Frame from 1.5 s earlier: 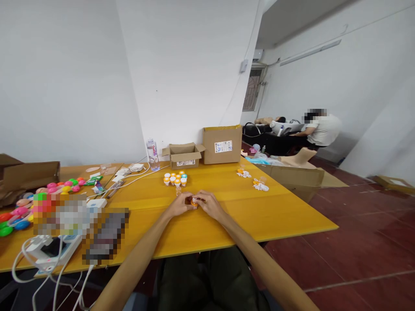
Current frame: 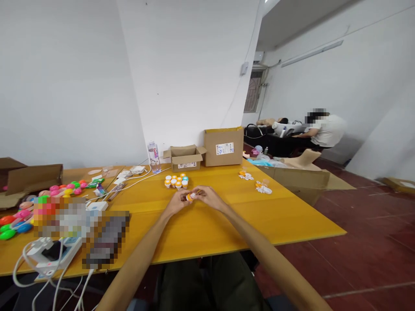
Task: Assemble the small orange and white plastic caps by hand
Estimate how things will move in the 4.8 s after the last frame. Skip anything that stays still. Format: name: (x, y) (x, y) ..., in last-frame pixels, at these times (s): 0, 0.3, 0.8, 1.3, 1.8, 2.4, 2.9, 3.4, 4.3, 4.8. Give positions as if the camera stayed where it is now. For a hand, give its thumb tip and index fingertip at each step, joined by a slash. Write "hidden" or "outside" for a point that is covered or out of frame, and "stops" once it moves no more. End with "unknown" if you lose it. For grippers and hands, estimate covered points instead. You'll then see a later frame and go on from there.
left hand: (193, 202)/(193, 194) (193, 199)/(192, 192) (193, 197)/(194, 192) (191, 192)/(194, 198) (194, 199)/(194, 193) (192, 193)/(193, 197) (195, 199)/(192, 188) (195, 198)/(193, 189) (192, 193)/(192, 194) (193, 195)/(192, 192)

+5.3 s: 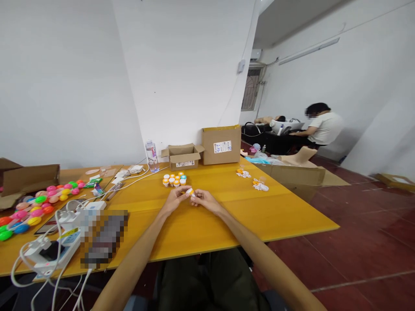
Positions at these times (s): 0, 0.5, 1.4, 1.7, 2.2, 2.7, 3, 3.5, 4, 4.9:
orange and white capsule toy: (191, 193) (190, 193) (190, 194) (190, 195) (195, 180) (193, 182) hidden hidden hidden hidden
left hand: (191, 194)/(191, 188) (190, 194)/(191, 189) (190, 195)/(190, 189) (191, 196)/(192, 190) (184, 191)/(180, 179) (180, 192)/(165, 177) (182, 189)/(170, 174) (177, 185)/(170, 174) (175, 183)/(165, 170) (181, 185)/(175, 172)
right hand: (190, 199)/(190, 199) (192, 196)/(189, 193) (190, 196)/(189, 190) (188, 201)/(188, 190) (190, 185)/(191, 183) (187, 191)/(193, 179) (175, 181)/(186, 171) (167, 176)/(172, 169) (207, 166)/(210, 162) (231, 169)/(231, 167)

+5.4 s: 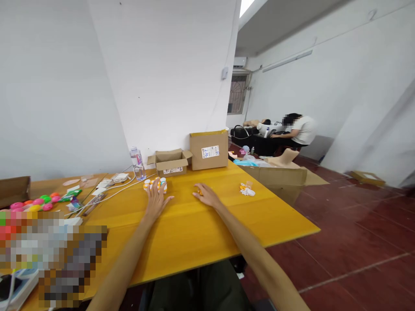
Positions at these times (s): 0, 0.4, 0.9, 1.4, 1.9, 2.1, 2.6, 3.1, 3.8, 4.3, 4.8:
round white plastic base: hidden hidden (182, 212) (182, 212) (179, 209) (179, 208) (178, 204) (176, 203) (174, 212) stops
round orange plastic cap: hidden hidden hidden hidden (170, 209) (167, 210) (165, 209) (164, 207) (159, 211) (156, 208) (156, 208)
bunch of small white plastic parts: (232, 180) (232, 180) (232, 180) (181, 205) (178, 203) (178, 203) (182, 207) hidden hidden (185, 205) (186, 198)
left hand: (172, 196)/(167, 184) (174, 206)/(175, 192) (186, 219)/(186, 199) (180, 214)/(181, 202) (170, 212)/(173, 207) (165, 212)/(170, 206) (169, 211)/(175, 206) (164, 209)/(172, 207) (160, 211)/(168, 201) (174, 215)/(179, 215) (180, 220)/(186, 208)
right hand: (194, 194)/(192, 188) (169, 210)/(164, 201) (192, 216)/(195, 202) (183, 213)/(186, 200) (174, 215)/(176, 200) (172, 215)/(173, 200) (174, 211)/(172, 205) (178, 206)/(175, 204) (174, 214)/(173, 213) (189, 204)/(188, 207) (191, 203)/(187, 205)

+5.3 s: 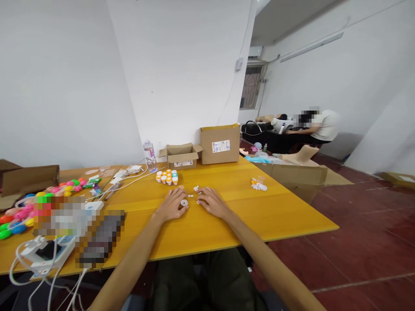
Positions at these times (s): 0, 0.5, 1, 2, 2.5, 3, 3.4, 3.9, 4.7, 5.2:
round white plastic base: (184, 203) (191, 198) (192, 205) (187, 206) stops
right hand: (197, 201)/(195, 204) (202, 191)/(198, 193) (203, 193)/(201, 195) (194, 198)/(190, 199) (193, 198)/(190, 202) (193, 202)/(191, 206) stops

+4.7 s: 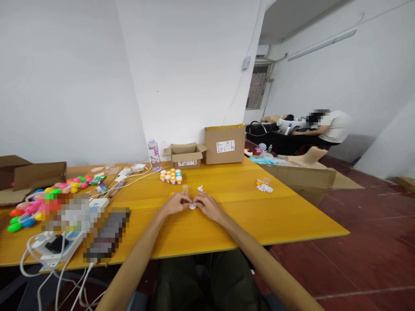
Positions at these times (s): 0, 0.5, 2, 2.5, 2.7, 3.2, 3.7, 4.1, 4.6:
right hand: (194, 203)/(192, 207) (194, 203)/(192, 207) (194, 203)/(192, 207) (193, 205)/(192, 208) (194, 204)/(192, 207) (194, 203)/(192, 207) (203, 196)/(201, 200) (215, 203)/(211, 205) (202, 201)/(198, 204)

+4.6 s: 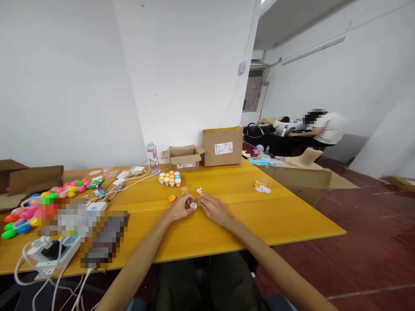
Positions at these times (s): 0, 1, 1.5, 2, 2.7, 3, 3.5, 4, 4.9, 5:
round orange plastic cap: (172, 198) (172, 198) (172, 198) (177, 197) (183, 197) (193, 202) stops
left hand: (193, 208)/(194, 204) (195, 208)/(195, 203) (195, 208)/(195, 203) (190, 206)/(191, 196) (187, 200)/(187, 196) (196, 207)/(195, 200) (198, 209)/(195, 202) (196, 209)/(195, 205) (196, 210)/(194, 200) (196, 210)/(195, 200)
right hand: (201, 203)/(198, 206) (198, 207)/(190, 206) (198, 206)/(190, 207) (196, 206)/(192, 200) (193, 211)/(192, 203) (192, 208)/(193, 201) (194, 208)/(194, 202) (198, 207)/(194, 201) (203, 195)/(200, 195) (202, 194)/(200, 193)

